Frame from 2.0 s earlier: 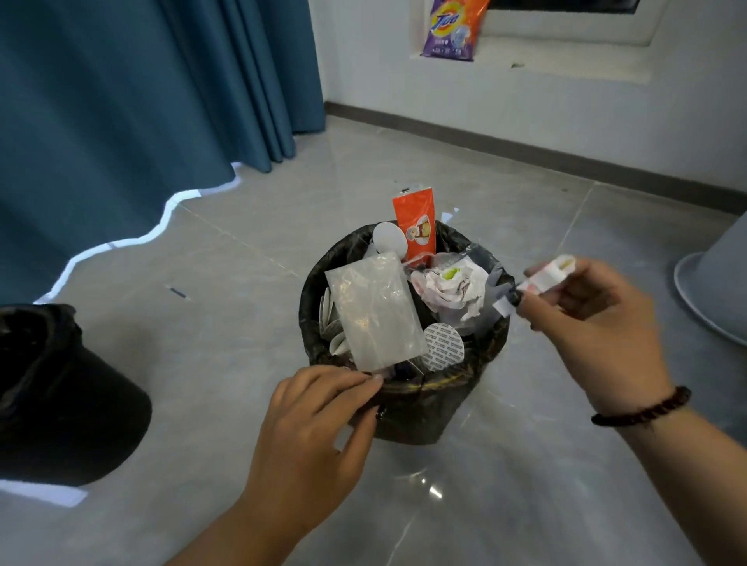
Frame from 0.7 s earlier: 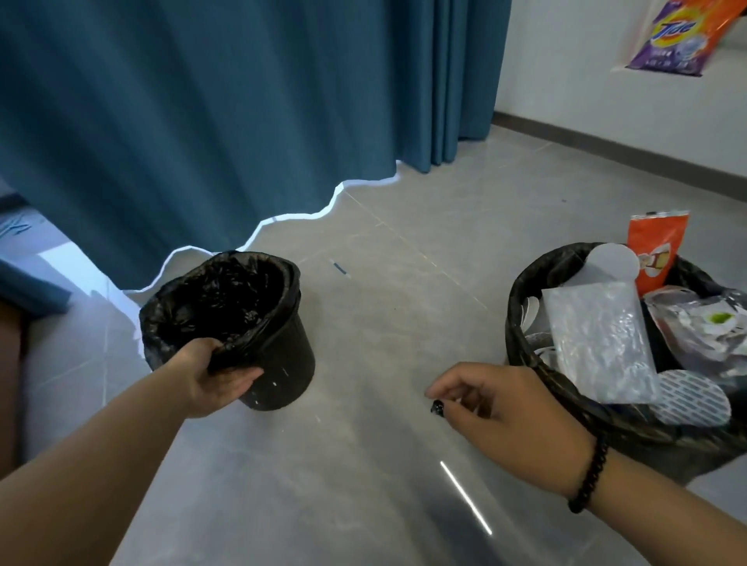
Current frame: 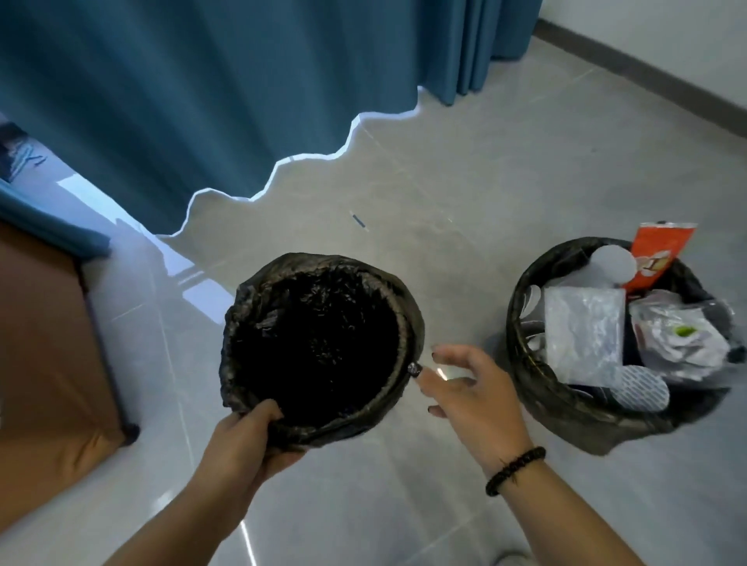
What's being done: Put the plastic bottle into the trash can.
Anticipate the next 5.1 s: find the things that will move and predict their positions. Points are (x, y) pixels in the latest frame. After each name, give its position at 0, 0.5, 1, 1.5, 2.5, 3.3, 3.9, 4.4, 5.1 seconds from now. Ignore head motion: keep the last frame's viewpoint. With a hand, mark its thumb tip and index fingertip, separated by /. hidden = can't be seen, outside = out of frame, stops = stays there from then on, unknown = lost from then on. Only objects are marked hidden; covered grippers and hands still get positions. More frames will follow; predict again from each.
black trash can with black liner: (321, 348) outside hidden hidden hidden hidden hidden hidden hidden
left hand: (283, 413)/(293, 409) outside unknown
right hand: (414, 367)/(429, 352) outside unknown

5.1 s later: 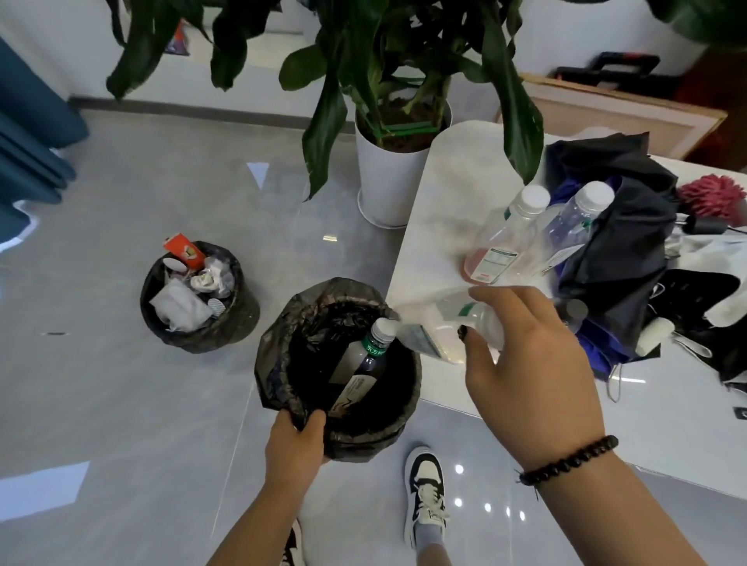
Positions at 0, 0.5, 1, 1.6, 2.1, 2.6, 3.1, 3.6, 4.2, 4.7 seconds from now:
black trash can with black liner: (340, 369) (314, 389) (325, 387) (343, 376) (340, 373) (336, 371) (331, 365) (333, 363) (329, 363) (306, 379)
clear bottle with white cap and green collar: (360, 369) (369, 368) (380, 367) (372, 377) (366, 374) (374, 354) (361, 347) (355, 349) (350, 350) (342, 346)
clear bottle with white cap and pale label: (444, 328) (324, 381) (331, 378) (338, 379) (338, 375) (340, 369) (327, 350) (322, 352) (321, 353) (313, 358)
small bottle with dark cap and label: (570, 314) (570, 314) (570, 314) (570, 314) (485, 344) (367, 394) (363, 391) (364, 387) (362, 386) hidden
clear bottle with amber tea residue: (503, 239) (503, 239) (503, 239) (503, 239) (503, 239) (503, 239) (503, 239) (497, 244) (452, 289) (340, 378)
left hand: (319, 413)/(312, 408) (294, 434)/(289, 433) (301, 432)/(299, 425) (320, 415)/(314, 417) (323, 411)/(315, 408) (323, 410)/(312, 400) (317, 403)/(311, 402) (317, 404)/(314, 400) (313, 403)/(308, 396) (301, 419)/(292, 414)
right hand: (471, 335)/(469, 292) (342, 363)/(335, 338) (306, 374)/(327, 345) (538, 334)/(552, 288) (519, 349)/(499, 318) (397, 388)/(370, 372) (381, 361)/(377, 340) (502, 200)/(528, 166) (454, 268)/(458, 223) (331, 367)/(319, 327)

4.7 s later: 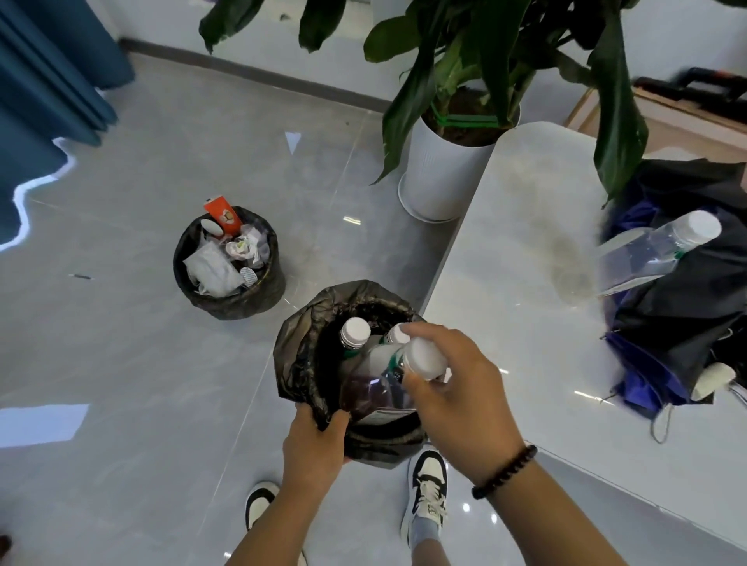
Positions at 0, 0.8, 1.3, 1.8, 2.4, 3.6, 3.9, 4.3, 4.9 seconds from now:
black trash can with black liner: (350, 371) (356, 361) (375, 330) (375, 340) (323, 369) (110, 360) (98, 308) (65, 275) outside
clear bottle with white cap and green collar: (393, 343) hidden hidden hidden hidden hidden hidden hidden (16, 242)
clear bottle with white cap and pale label: (351, 348) (339, 337) (362, 307) (356, 320) (304, 351) hidden hidden hidden hidden
clear bottle with amber tea residue: (389, 377) (378, 355) (394, 331) (387, 335) (346, 359) (175, 352) (168, 309) (136, 290) (45, 293)
clear bottle with colorful bird label: (640, 258) (640, 258) (640, 258) (645, 257) (439, 323) outside outside outside outside
left hand: (342, 411)/(331, 404) (342, 408)/(342, 409) (364, 372)/(360, 373) (372, 387)/(364, 385) (317, 416)/(316, 415) (88, 396)/(85, 395) (92, 344)/(81, 343) (45, 291)/(52, 299) outside
right hand: (402, 370)/(397, 326) (407, 332)/(427, 273) (603, 255)/(616, 215) (646, 266)/(633, 226) (479, 336)/(481, 301) (6, 209)/(22, 207) outside outside outside

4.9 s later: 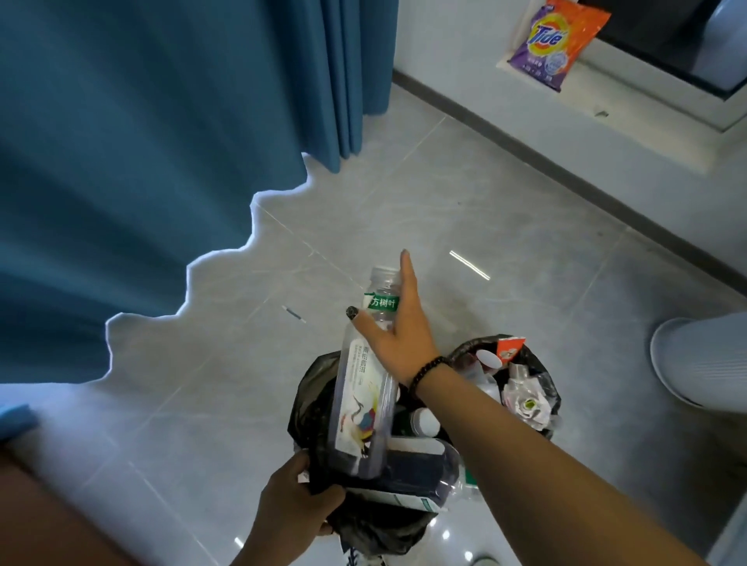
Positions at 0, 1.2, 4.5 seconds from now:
black-lined trash can with paper and wrappers: (511, 387) (511, 387) (582, 153)
black trash can with black liner: (368, 457) (334, 386) (494, 122)
clear bottle with white cap and green collar: (418, 424) (366, 355) (506, 113)
clear bottle with white cap and pale label: hidden (322, 348) (485, 106)
clear bottle with amber tea residue: (406, 474) (398, 381) (519, 125)
clear bottle with colorful bird label: (365, 379) (336, 413) (497, 118)
left hand: (347, 488)/(335, 469) (325, 435)/(321, 424) (489, 136)/(480, 140)
right hand: (345, 310)/(393, 248) (469, 363)/(463, 342) (540, 197)/(533, 212)

